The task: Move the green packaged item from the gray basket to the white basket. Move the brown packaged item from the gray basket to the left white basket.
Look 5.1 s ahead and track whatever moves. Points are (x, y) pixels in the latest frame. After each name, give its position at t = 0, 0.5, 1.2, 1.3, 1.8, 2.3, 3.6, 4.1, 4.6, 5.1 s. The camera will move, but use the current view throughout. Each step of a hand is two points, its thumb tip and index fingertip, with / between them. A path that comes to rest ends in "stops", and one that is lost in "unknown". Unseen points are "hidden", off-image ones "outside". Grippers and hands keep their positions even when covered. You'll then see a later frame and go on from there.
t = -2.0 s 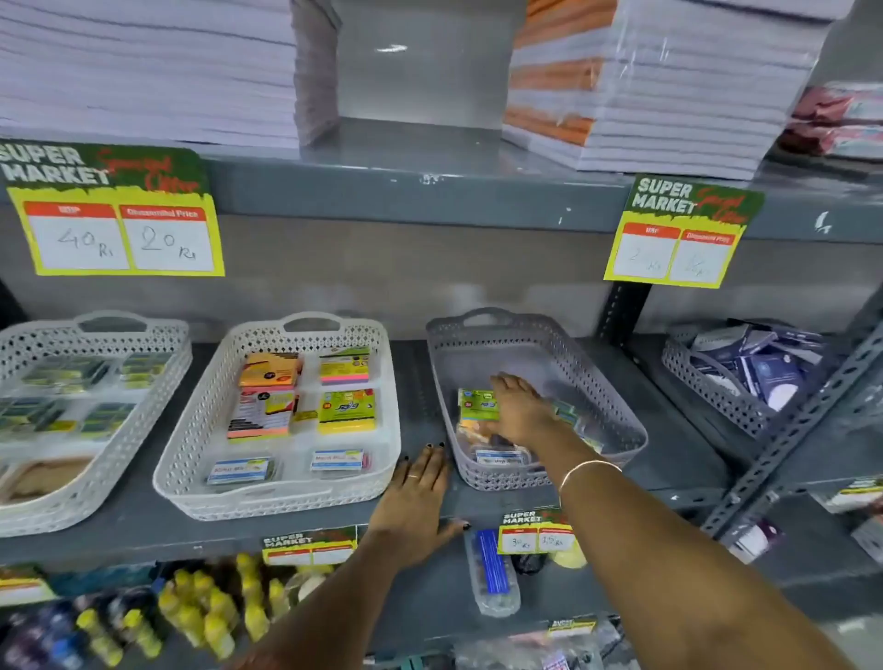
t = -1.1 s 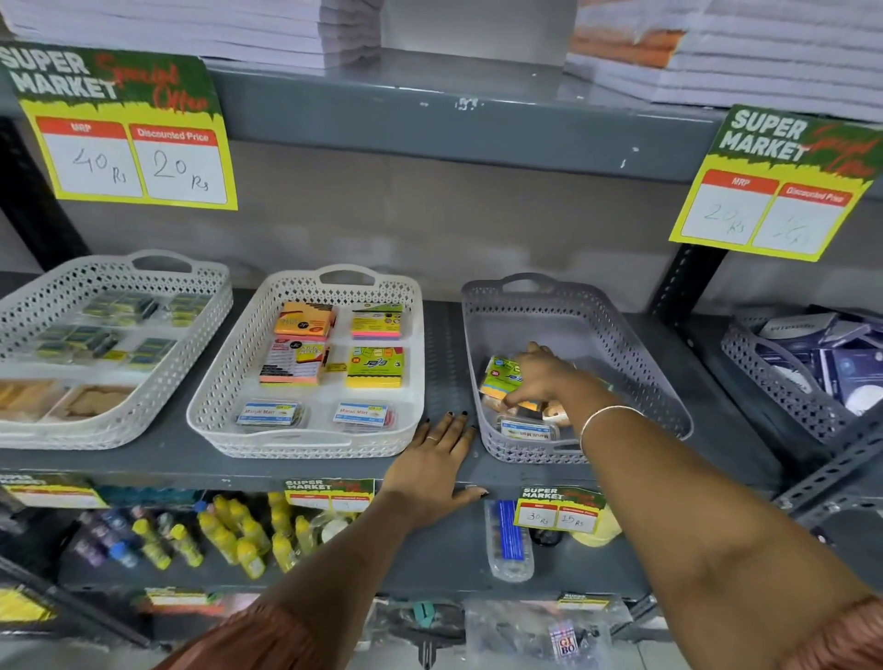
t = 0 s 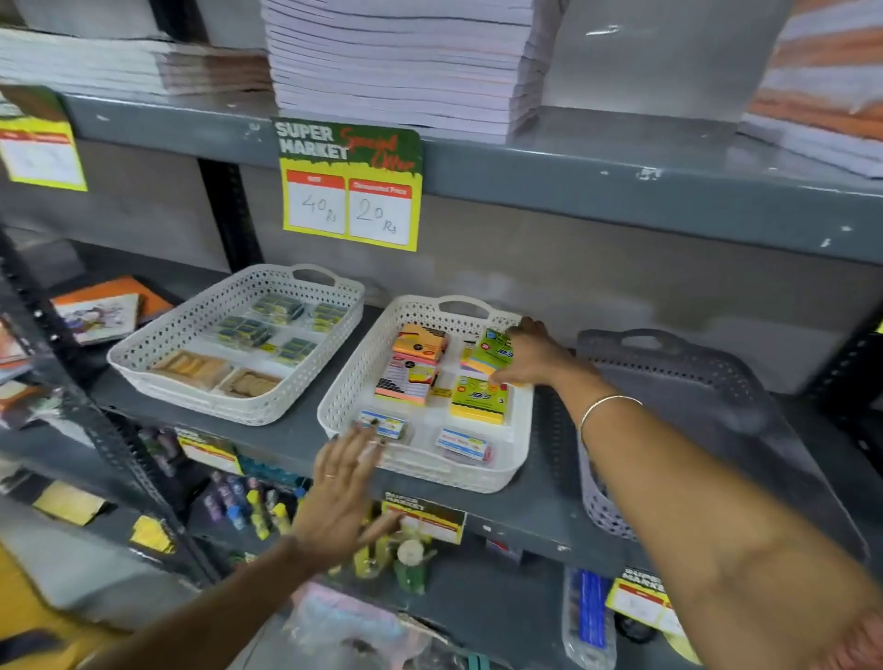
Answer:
green sticky note pack: (491, 354) (458, 373) (477, 398) stops
orange-brown packet: hidden hidden hidden hidden hidden (602, 455) (467, 297) (217, 352) (242, 373) (249, 374)
left hand: (406, 496)/(387, 427) (344, 482)/(326, 412) (344, 481)/(330, 414) (344, 481)/(329, 414) (343, 481)/(326, 417) (344, 481)/(325, 421) (260, 467)/(241, 438) (145, 431)/(121, 375) (163, 421)/(146, 370) (160, 422)/(146, 372)
right hand: (489, 378)/(507, 337) (454, 402)/(469, 358) (475, 425)/(479, 372) (474, 425)/(479, 373) (509, 353)/(520, 331) (612, 454)/(627, 442) (461, 317)/(497, 300) (227, 371)/(263, 352) (251, 396)/(264, 364) (246, 396)/(262, 352)

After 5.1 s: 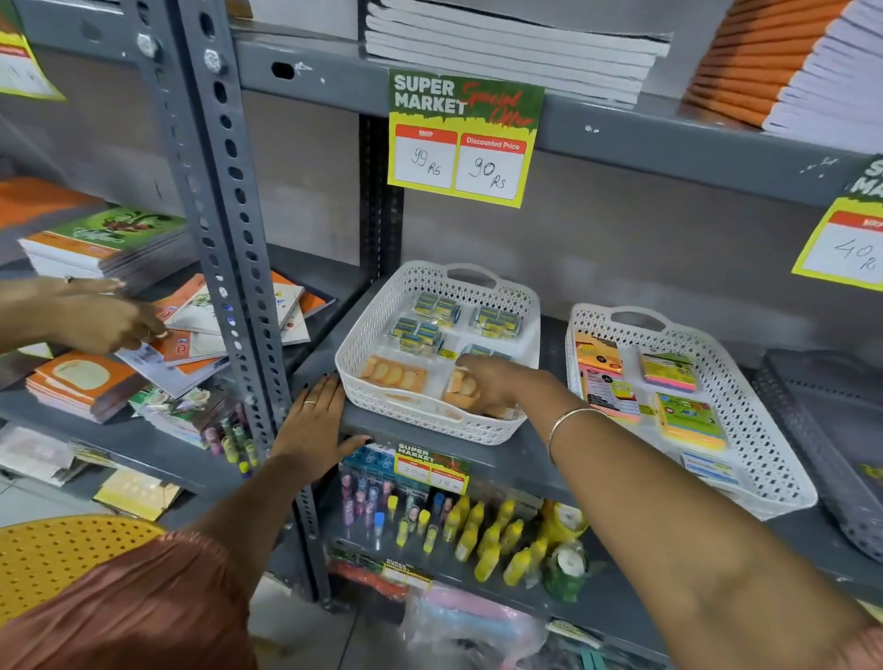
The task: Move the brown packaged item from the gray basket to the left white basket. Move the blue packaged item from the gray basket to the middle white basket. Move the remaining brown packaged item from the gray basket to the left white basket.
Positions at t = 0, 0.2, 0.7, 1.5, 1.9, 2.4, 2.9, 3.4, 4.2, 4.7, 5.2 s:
clear box with blue label: hidden hidden hidden (882, 524) outside (854, 414) (723, 450) (710, 451) (722, 462) stops
left hand: (367, 435)/(339, 379) (380, 439)/(333, 379) (653, 463)/(609, 379) (851, 582)/(818, 502) (851, 579)/(822, 501) (772, 602)/(727, 545) (600, 525)/(548, 457) (595, 505)/(561, 423) (605, 509)/(559, 426) (596, 505)/(561, 427) (611, 512)/(558, 428)
right hand: (463, 411)/(459, 361) (479, 393)/(486, 336) (724, 393)/(737, 354) outside/(862, 501) (874, 524)/outside (825, 426)/(833, 407) (709, 466)/(703, 439) (710, 483)/(678, 431) (705, 442)/(697, 401) (863, 453)/outside outside

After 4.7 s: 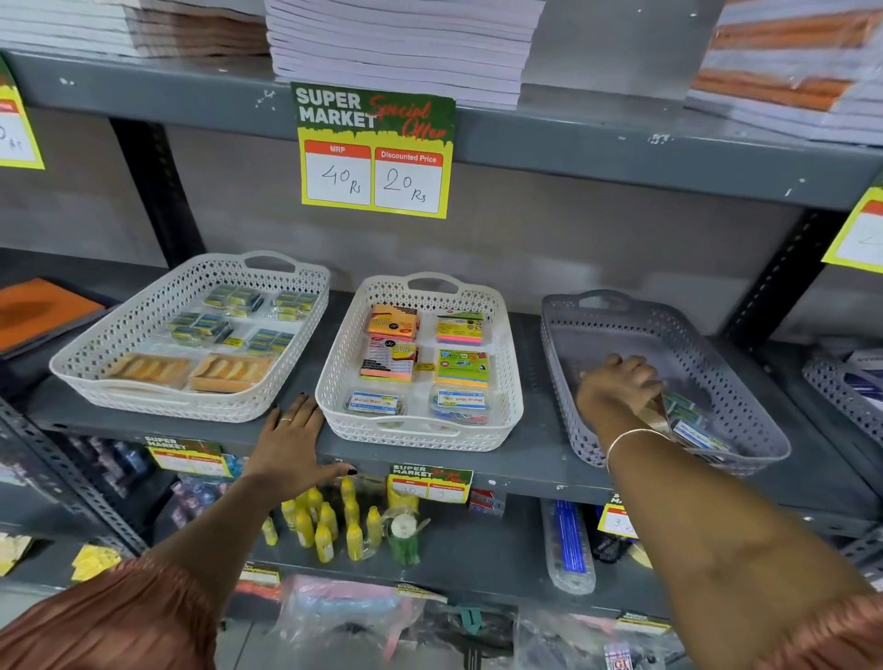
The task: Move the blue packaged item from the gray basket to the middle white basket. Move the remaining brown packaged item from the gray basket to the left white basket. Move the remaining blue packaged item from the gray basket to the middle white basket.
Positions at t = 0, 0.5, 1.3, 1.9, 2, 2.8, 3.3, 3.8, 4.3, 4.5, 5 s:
brown packet with round pieces: (648, 409) (630, 405) (466, 251) (161, 299) (117, 330) (121, 355) (137, 360) stops
left hand: (354, 462)/(327, 394) (354, 464)/(326, 396) (354, 469)/(324, 397) (108, 462)/(68, 407) (97, 456)/(61, 393) (119, 429)/(88, 367) (115, 434)/(70, 373) (249, 423)/(198, 368) (356, 467)/(328, 407) (356, 466)/(326, 414) (361, 467)/(326, 417)
right hand: (593, 373)/(626, 362) (623, 404)/(645, 391) (455, 279)/(483, 243) (181, 325)/(190, 279) (137, 345)/(155, 305) (134, 379)/(143, 339) (139, 354)/(160, 295) (364, 323)/(383, 277) (584, 374)/(613, 352) (605, 411)/(652, 382) (639, 427)/(658, 411)

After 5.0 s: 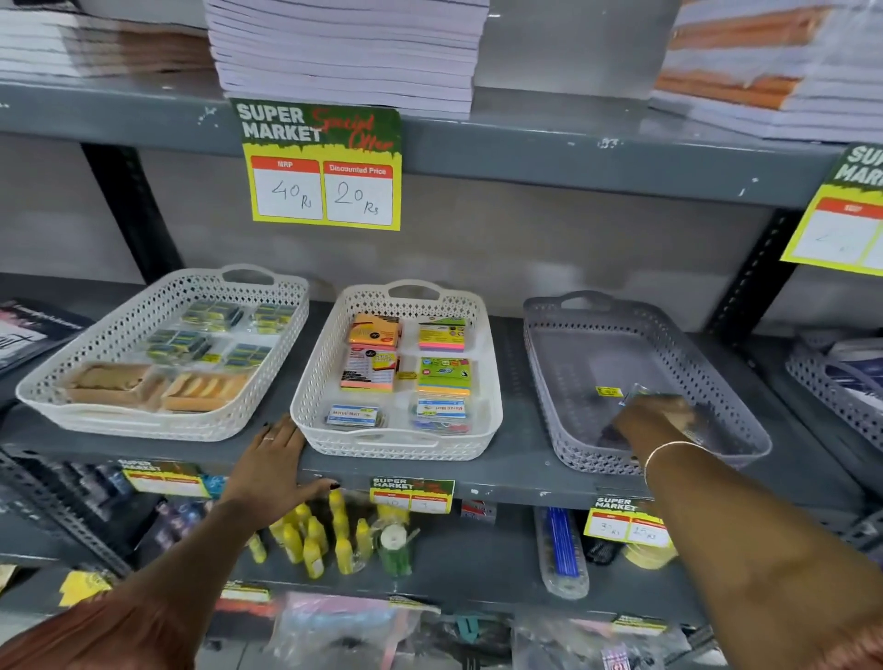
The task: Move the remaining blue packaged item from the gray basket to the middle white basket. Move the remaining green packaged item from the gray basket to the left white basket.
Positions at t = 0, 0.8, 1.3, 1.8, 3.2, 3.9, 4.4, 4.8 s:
clear box with blue label: (679, 426) (344, 378) (340, 396) (353, 401) (353, 401) (353, 401) (353, 401) hidden
small dark green striped pack: (663, 409) (663, 409) (663, 409) (663, 409) (608, 395) (436, 311) (323, 306) (237, 323)
left hand: (341, 481)/(307, 431) (338, 479)/(307, 422) (337, 479)/(306, 422) (337, 478)/(308, 415) (339, 478)/(311, 415) (340, 477)/(311, 412) (278, 485)/(247, 419) (70, 446)/(14, 408)
right hand: (623, 428)/(643, 411) (341, 395)/(345, 369) (333, 393)/(344, 368) (595, 366)/(615, 359) (605, 396)/(635, 387) (430, 320)/(458, 300) (320, 316)/(343, 286) (222, 336)/(252, 307)

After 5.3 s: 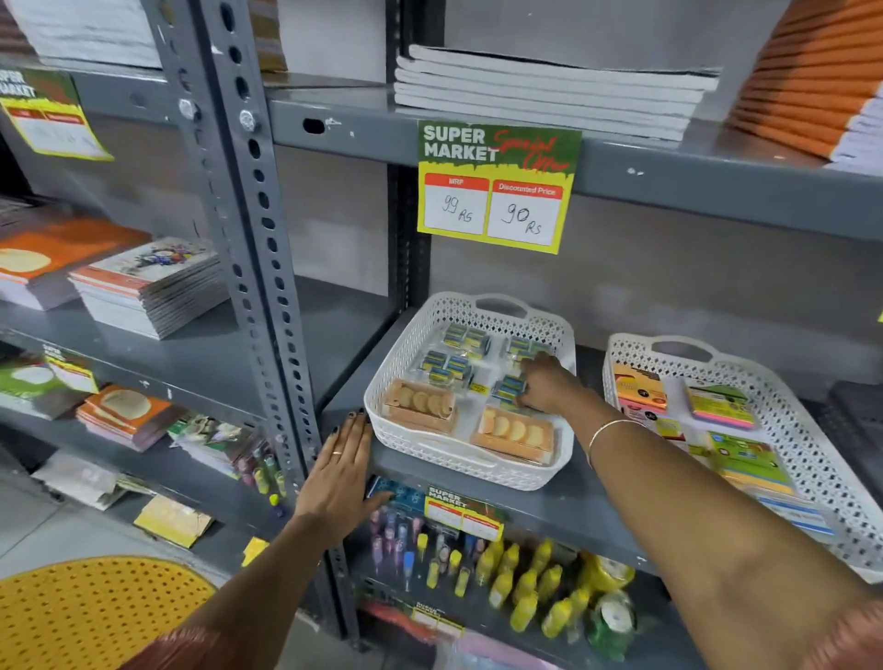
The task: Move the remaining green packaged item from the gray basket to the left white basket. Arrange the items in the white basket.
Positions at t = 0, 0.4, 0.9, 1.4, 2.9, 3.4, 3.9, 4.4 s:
clear box with blue label: (793, 515) (793, 515) (793, 515) hidden (773, 505) (772, 512) (774, 512) (753, 515)
clear box with blue label: hidden hidden hidden hidden (684, 482) (670, 486) (694, 487) (638, 479)
small dark green striped pack: (512, 388) (509, 395) (514, 397) hidden (530, 397) stops
left hand: (393, 491)/(365, 420) (401, 473)/(372, 406) (399, 476)/(373, 406) (419, 383)/(389, 339) (677, 499)/(675, 443) (670, 501)/(654, 465) (716, 492)/(686, 441) (654, 458)/(655, 405)
right hand: (515, 399)/(525, 375) (506, 407)/(519, 376) (501, 396)/(513, 357) (479, 419)/(489, 392) (785, 537)/(748, 475) (788, 534)/(761, 494) (779, 534)/(755, 472) (752, 490)/(731, 426)

